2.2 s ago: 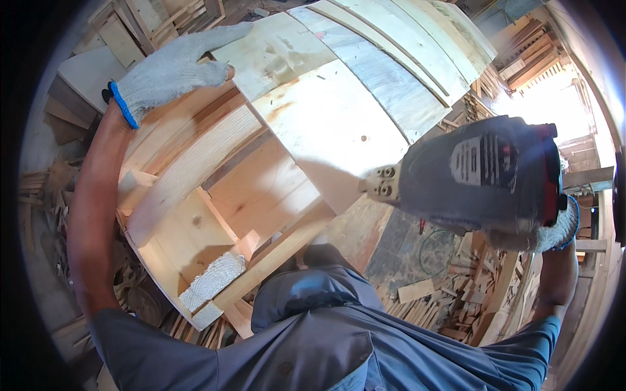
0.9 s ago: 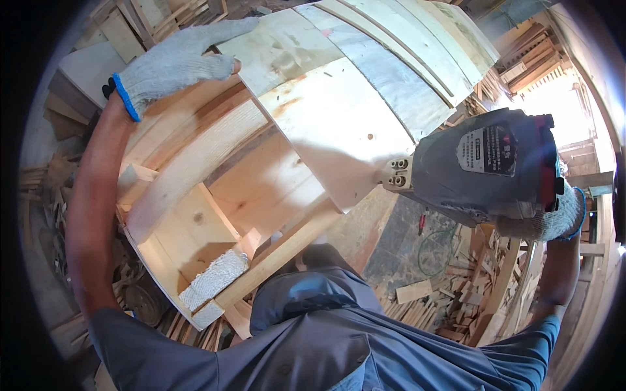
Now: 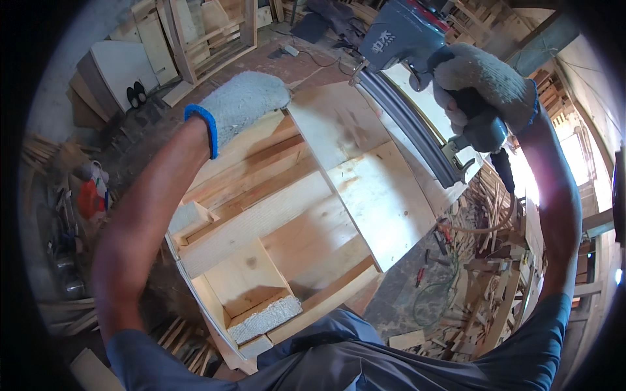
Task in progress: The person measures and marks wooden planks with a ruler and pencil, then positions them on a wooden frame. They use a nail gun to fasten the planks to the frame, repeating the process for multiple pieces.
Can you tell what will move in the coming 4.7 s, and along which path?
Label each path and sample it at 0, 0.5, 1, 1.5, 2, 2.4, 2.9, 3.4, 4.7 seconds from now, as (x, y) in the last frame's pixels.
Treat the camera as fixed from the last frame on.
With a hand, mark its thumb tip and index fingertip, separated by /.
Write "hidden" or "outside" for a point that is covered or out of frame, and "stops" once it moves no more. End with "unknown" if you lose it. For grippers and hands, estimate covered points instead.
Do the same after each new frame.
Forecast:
pneumatic nail gun: (421, 73) (405, 73) (389, 82) (375, 75) (372, 77) (517, 193) (427, 291) (404, 318) (367, 328)
white plywood plank with a knot: (425, 103) (425, 103) (425, 103) (425, 103) (425, 103) (425, 103) (425, 103) (428, 113) (430, 139)
left hand: (278, 100)/(273, 106) (295, 102)/(279, 107) (291, 103)/(281, 104) (257, 53)/(269, 70) (254, 47)/(262, 61) (265, 50)/(284, 77) (320, 53)/(309, 55) (359, 51)/(357, 54) (375, 140)/(381, 96)
right hand: (438, 73)/(433, 83) (423, 75)/(421, 83) (427, 87)/(429, 80) (408, 84)/(402, 73) (406, 80)/(390, 65) (521, 233)/(508, 199) (422, 298)/(418, 293) (396, 321)/(396, 321) (362, 329)/(361, 329)

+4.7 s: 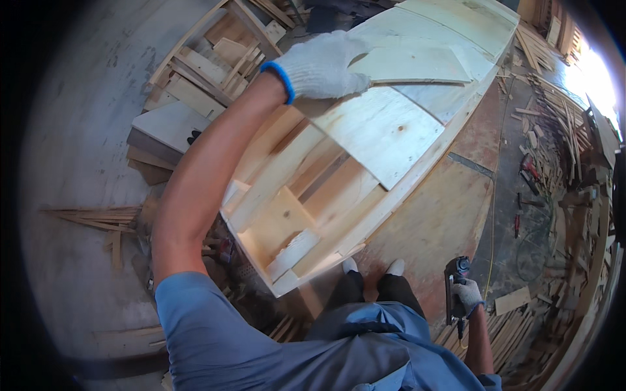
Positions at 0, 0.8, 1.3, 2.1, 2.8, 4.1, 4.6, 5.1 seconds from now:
pneumatic nail gun: (456, 286) (511, 72) (455, 27) (460, 32) (463, 36) stops
white plywood plank with a knot: (401, 61) (313, 150) (310, 146) (316, 164) (319, 156) (312, 156) stops
beige plywood plank with a seam: (398, 54) (398, 54) (398, 54) (398, 54) (398, 54) (394, 55) (301, 120) (262, 213)
left hand: (366, 87)/(360, 50) (260, 147)/(282, 113) (253, 142)/(259, 109) (256, 136)/(267, 102) (262, 131)/(276, 98) (326, 63)/(337, 51) (234, 99)/(252, 82) (209, 177)/(217, 153)
right hand: (453, 288)/(453, 289) (517, 102)/(526, 97) (464, 28)/(471, 22) (355, 259)/(385, 224) (366, 252)/(388, 217) (474, 83)/(475, 81) (380, 286)/(413, 225) (298, 332)/(310, 299)

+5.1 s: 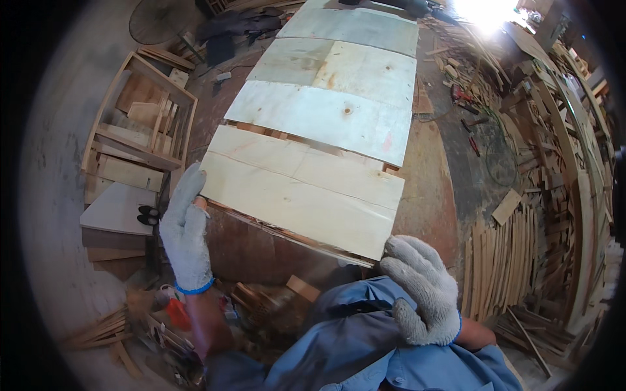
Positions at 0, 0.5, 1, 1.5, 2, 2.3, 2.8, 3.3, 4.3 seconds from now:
beige plywood plank with a seam: (301, 191) (301, 188) (300, 183) (326, 121) (349, 108) (395, 35) (425, 35) hidden hidden
left hand: (202, 202)/(200, 173) (210, 191)/(211, 162) (211, 190)/(212, 165) (218, 146)/(223, 120) (217, 133)/(219, 115) (247, 50)/(246, 42) (472, 182)/(468, 170) (595, 134)/(597, 133) (552, 123)/(551, 125)
right hand: (399, 301)/(390, 259) (397, 281)/(389, 245) (403, 271)/(394, 240) (429, 212)/(426, 165) (416, 202)/(420, 155) (438, 84)/(431, 64) (467, 222)/(458, 226) (511, 192)/(505, 195) (557, 144)/(553, 145)

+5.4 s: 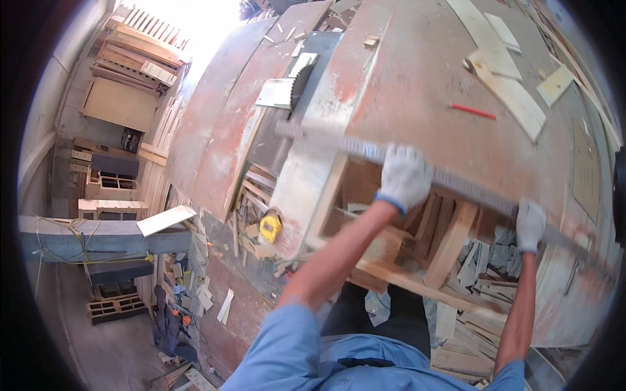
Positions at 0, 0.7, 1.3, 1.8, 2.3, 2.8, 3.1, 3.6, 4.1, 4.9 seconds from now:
wooden sliding saw fence with steel ruler: (445, 183) (406, 229) (404, 231) (403, 235) (409, 207) (409, 207) (418, 209) (447, 225) (442, 221) (399, 205)
short rectangular plywood offcut: (276, 93) (284, 97) (249, 93) (282, 40) (338, 147) outside hidden hidden hidden hidden
small narrow plywood scrap: (302, 66) (302, 66) (302, 66) (301, 11) hidden hidden hidden hidden hidden hidden
long knotty plywood strip: (484, 34) (484, 34) (484, 34) (484, 34) (484, 34) (484, 34) (484, 34) (478, 47) (480, 45) (315, 125)
left hand: (429, 168)/(419, 167) (270, 95)/(264, 100) (233, 80)/(235, 83) (261, 36)/(261, 40) (305, 136)/(308, 139) (282, 194)/(286, 187) (353, 179)/(355, 173) (363, 173)/(360, 177) (366, 175)/(362, 179) (397, 190)/(394, 159)
right hand: (523, 204)/(523, 208) (505, 239)/(503, 242) (506, 241)/(504, 244) (506, 242)/(504, 244) (393, 168)/(392, 166) (459, 2)/outside outside/(487, 0) (514, 107)/(519, 112) (507, 82)/(506, 87) (397, 121)/(398, 129)

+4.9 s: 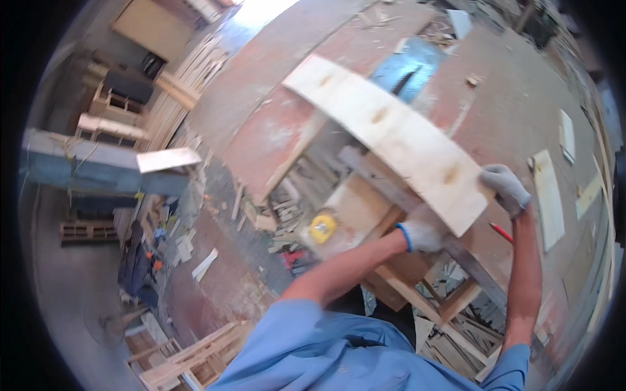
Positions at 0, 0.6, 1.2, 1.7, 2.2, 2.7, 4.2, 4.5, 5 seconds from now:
wooden sliding saw fence with steel ruler: (455, 249) (440, 247) stops
long knotty plywood strip: (391, 132) (395, 135) (375, 145) (379, 151) (379, 149) (366, 141) stops
left hand: (457, 235)/(465, 208) (456, 234)/(467, 215) (449, 161)/(453, 151) (440, 158)/(428, 155) (437, 154)/(426, 153) (432, 149)/(421, 147) stops
right hand: (482, 177)/(476, 181) (482, 207)/(473, 199) (466, 192)/(465, 183) (450, 207)/(444, 216) (449, 204)/(443, 214) (435, 191)/(429, 201) (435, 190)/(429, 197) (436, 189)/(430, 198) (441, 206)/(441, 201)

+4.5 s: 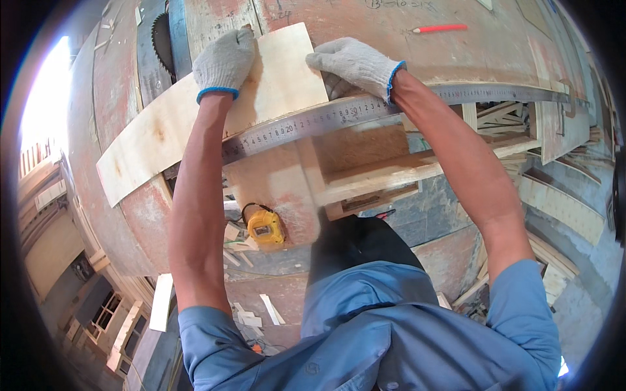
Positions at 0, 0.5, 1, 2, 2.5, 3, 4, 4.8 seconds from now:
wooden sliding saw fence with steel ruler: (386, 106) (386, 106) (386, 106) (386, 106) (386, 106) (386, 106) (360, 103) (341, 41)
long knotty plywood strip: (203, 108) (196, 114) (187, 124) (162, 149) (156, 157) (161, 151) (164, 122) (154, 65)
left hand: (248, 31)/(241, 41) (251, 33)/(244, 44) (255, 37)/(244, 46) (205, 102)/(213, 87) (275, 204)/(280, 188) (327, 236)/(329, 225) (291, 105)/(285, 102) (274, 40)/(268, 46)
right hand: (306, 59)/(314, 75) (333, 67)/(326, 63) (329, 89)/(323, 80) (316, 127)/(328, 102) (318, 127)/(327, 100) (318, 127)/(328, 100) (410, 75)/(411, 61) (392, 14)/(392, 8)

